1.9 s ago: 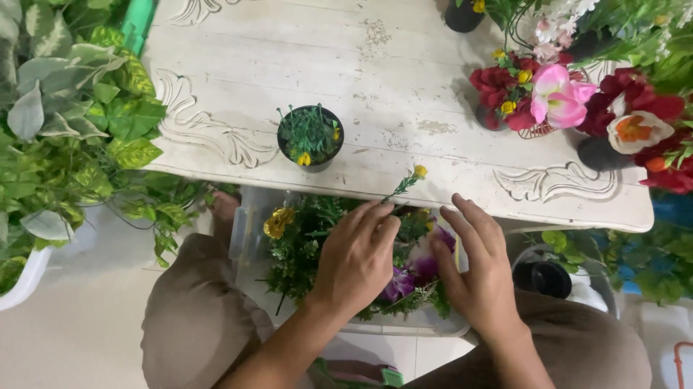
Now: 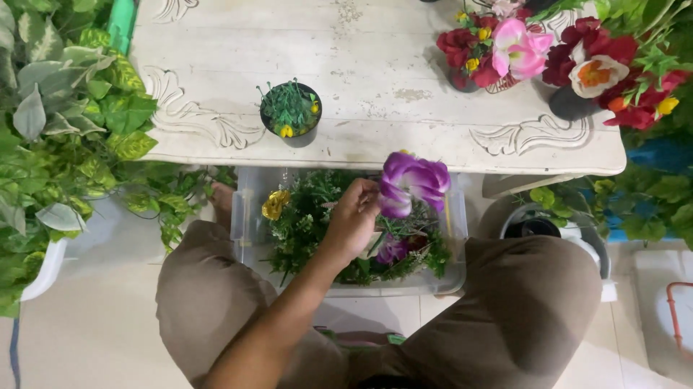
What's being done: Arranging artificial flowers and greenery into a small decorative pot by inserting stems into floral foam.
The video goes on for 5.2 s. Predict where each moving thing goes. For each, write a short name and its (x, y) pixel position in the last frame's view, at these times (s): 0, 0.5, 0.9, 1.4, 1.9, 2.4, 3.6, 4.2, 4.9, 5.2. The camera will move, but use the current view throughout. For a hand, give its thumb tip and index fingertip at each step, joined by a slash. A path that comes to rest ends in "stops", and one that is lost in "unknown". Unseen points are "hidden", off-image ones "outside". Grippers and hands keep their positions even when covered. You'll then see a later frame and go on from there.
clear plastic bin of artificial flowers: (349, 229) (349, 229) (349, 229) (361, 230) (365, 232) (377, 229) (389, 228) stops
thin green sprig with small yellow bud: hidden (396, 152) (396, 154) (352, 162) (401, 180) (418, 192) (448, 191) (462, 181) (459, 159) (449, 158)
purple and white artificial flower: (414, 184) (425, 208) (425, 208) (392, 166) (457, 230) stops
left hand: (385, 195)/(386, 194) (383, 188)/(385, 184) (383, 190)/(388, 186) (360, 190)/(359, 181) (392, 213)/(390, 208) (406, 223)/(406, 219) (424, 220)/(428, 216) (441, 211)/(440, 209) (440, 194)/(438, 192) (430, 192)/(430, 189)

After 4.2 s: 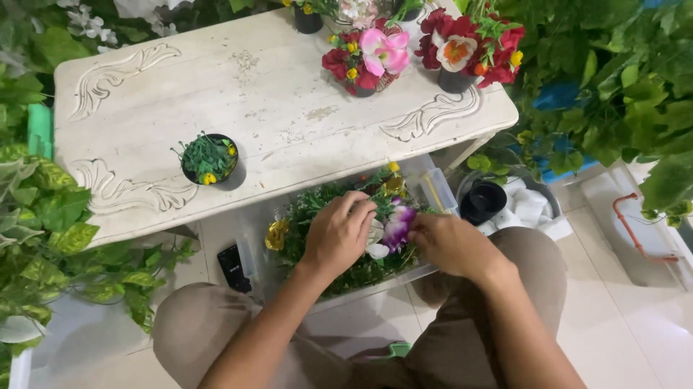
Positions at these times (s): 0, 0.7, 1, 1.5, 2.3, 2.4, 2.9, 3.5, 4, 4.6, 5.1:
thin green sprig with small yellow bud: (382, 177) (372, 160) (364, 161) (366, 157) (378, 157) (389, 162) (389, 177) (380, 185) (368, 187) (359, 183) hidden
left hand: (373, 210)/(373, 208) (367, 195)/(366, 194) (359, 197)/(359, 194) (364, 193)/(363, 190) (373, 197)/(375, 192) (378, 200)/(379, 197) (360, 188)/(361, 179) (354, 195)/(356, 191) (344, 196)/(345, 194) (333, 190)/(333, 189) (304, 181)/(294, 186)
right hand: (414, 239)/(416, 233) (409, 217)/(405, 225) (399, 180)/(396, 178) (374, 192)/(374, 184) (391, 165)/(401, 125) (385, 173)/(389, 143) (379, 185)/(381, 172) (370, 197)/(369, 181) (357, 197)/(356, 182) (347, 184)/(347, 162) (270, 172)/(259, 163)

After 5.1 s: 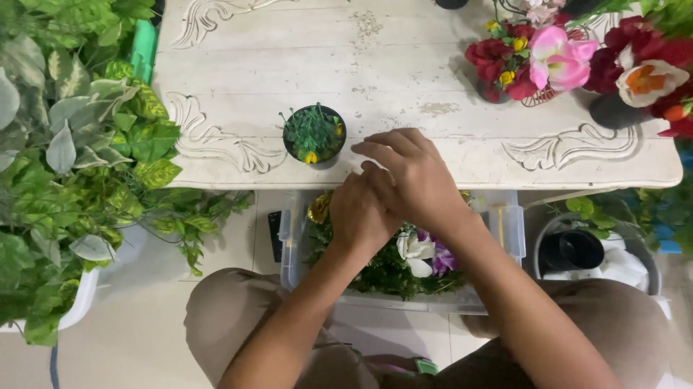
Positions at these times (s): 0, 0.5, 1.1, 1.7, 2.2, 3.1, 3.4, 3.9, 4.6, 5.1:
small black pot with greenery: (314, 134) (340, 125) (445, 145) (446, 145) (442, 153) (441, 150) (438, 150) (436, 153) (432, 146) (433, 144)
yellow rosebud stem with leaves: (311, 157) (334, 150) (432, 165) (433, 165) (460, 148) (470, 131) (487, 124) (482, 129) (438, 150) (438, 150)
left hand: (393, 179)/(378, 180) (387, 185)/(386, 185) (413, 191)/(414, 189) (421, 194)/(426, 193) (421, 194)/(426, 189) (420, 191)/(435, 178) (421, 186)/(429, 175) (425, 187)/(427, 174) (419, 184)/(434, 150) (414, 184)/(433, 152)
right hand: (365, 163)/(356, 151) (370, 152)/(367, 144) (463, 182)/(462, 173) (460, 159)/(430, 154) (473, 148)/(472, 146) (482, 136)/(486, 130) (496, 131)/(499, 126) (490, 133)/(495, 129) (466, 164)/(479, 153) (449, 153)/(463, 146)

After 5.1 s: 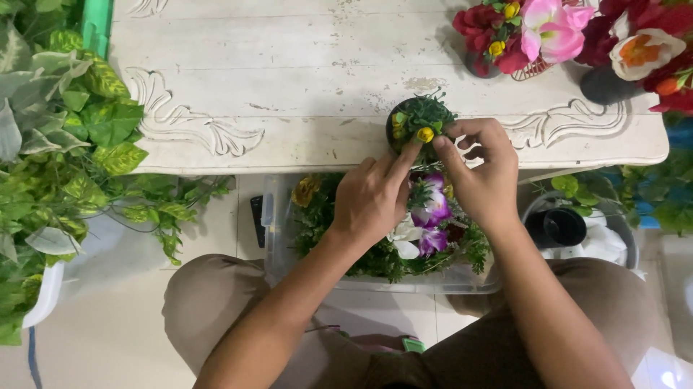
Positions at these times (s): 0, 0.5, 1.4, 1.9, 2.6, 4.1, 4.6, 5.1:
thin green sprig with small yellow bud: (427, 190) (435, 193) (444, 211) (446, 211) (444, 198) (439, 208) (449, 199) (455, 199)
left hand: (401, 172)/(422, 137) (407, 181)/(427, 143) (414, 201)/(418, 198) (428, 210)/(429, 205) (418, 201)/(416, 199) (414, 204)/(419, 210) (417, 201)/(414, 197) (420, 205)/(425, 206)
right hand: (438, 138)/(452, 130) (476, 160)/(489, 158) (458, 228)/(454, 213) (452, 210)/(453, 206) (467, 208)/(464, 194) (431, 219)/(431, 210) (464, 217)/(460, 186) (463, 199)/(467, 185)

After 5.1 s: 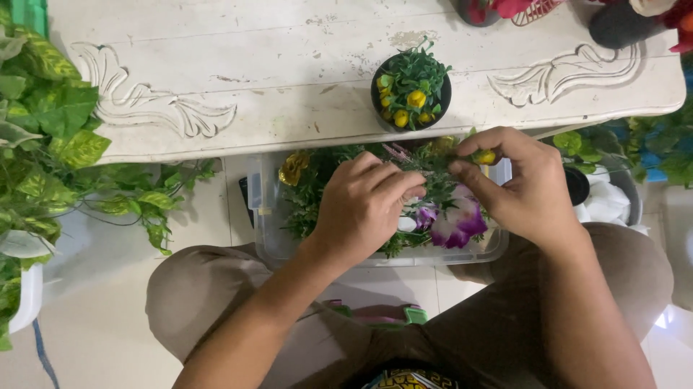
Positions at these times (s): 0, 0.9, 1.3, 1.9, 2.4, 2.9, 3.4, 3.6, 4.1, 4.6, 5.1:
thin green sprig with small yellow bud: (449, 173) (436, 164) (421, 173) (427, 178) (430, 155) (433, 149) (437, 149) (434, 154) (432, 151) (431, 148) (433, 143)
yellow rosebud stem with leaves: (417, 99) (417, 99) (417, 99) (417, 101) (464, 87) (505, 66) (532, 74) (531, 111) (527, 133) (505, 148) (493, 153)
left hand: (412, 181)/(417, 182) (400, 177)/(402, 178) (394, 178)/(392, 176) (404, 175)/(404, 169) (431, 177)/(425, 109) (435, 157)/(423, 97) (432, 165)/(413, 102) (425, 194)/(396, 109) (401, 185)/(401, 166) (409, 168)/(400, 163) (412, 168)/(404, 164)
right hand: (458, 172)/(463, 156) (442, 141)/(439, 128) (417, 134)/(403, 112) (427, 108)/(427, 74) (453, 89)/(465, 84) (494, 71)/(507, 63) (519, 77)/(530, 72) (511, 123)/(532, 98) (487, 148)/(507, 124) (459, 158)/(482, 130) (452, 168)/(473, 140)

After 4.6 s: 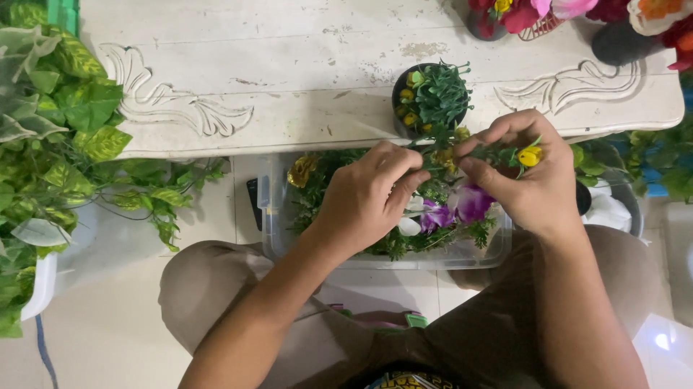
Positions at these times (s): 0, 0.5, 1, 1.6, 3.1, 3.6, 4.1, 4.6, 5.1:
thin green sprig with small yellow bud: (442, 155) (444, 150) (445, 150) (445, 149) (451, 144) (441, 163) (444, 167) (447, 167) (441, 171)
yellow rosebud stem with leaves: (515, 157) (504, 161) (493, 168) (486, 174) (481, 175) (491, 163) (488, 146) hidden hidden
left hand: (419, 174)/(411, 169) (422, 173)/(415, 169) (420, 174)/(414, 169) (423, 179)/(406, 173) (415, 176)/(418, 171) (428, 195)/(435, 171) (419, 173)/(419, 166) (427, 178)/(422, 179) (421, 176)/(418, 176)
right hand: (469, 165)/(492, 139) (460, 175)/(483, 149) (451, 182)/(471, 156) (441, 184)/(457, 163) (437, 176)/(450, 163) (452, 171)/(461, 153) (475, 152)/(487, 132) (471, 121)/(480, 104) (476, 121)/(487, 117)

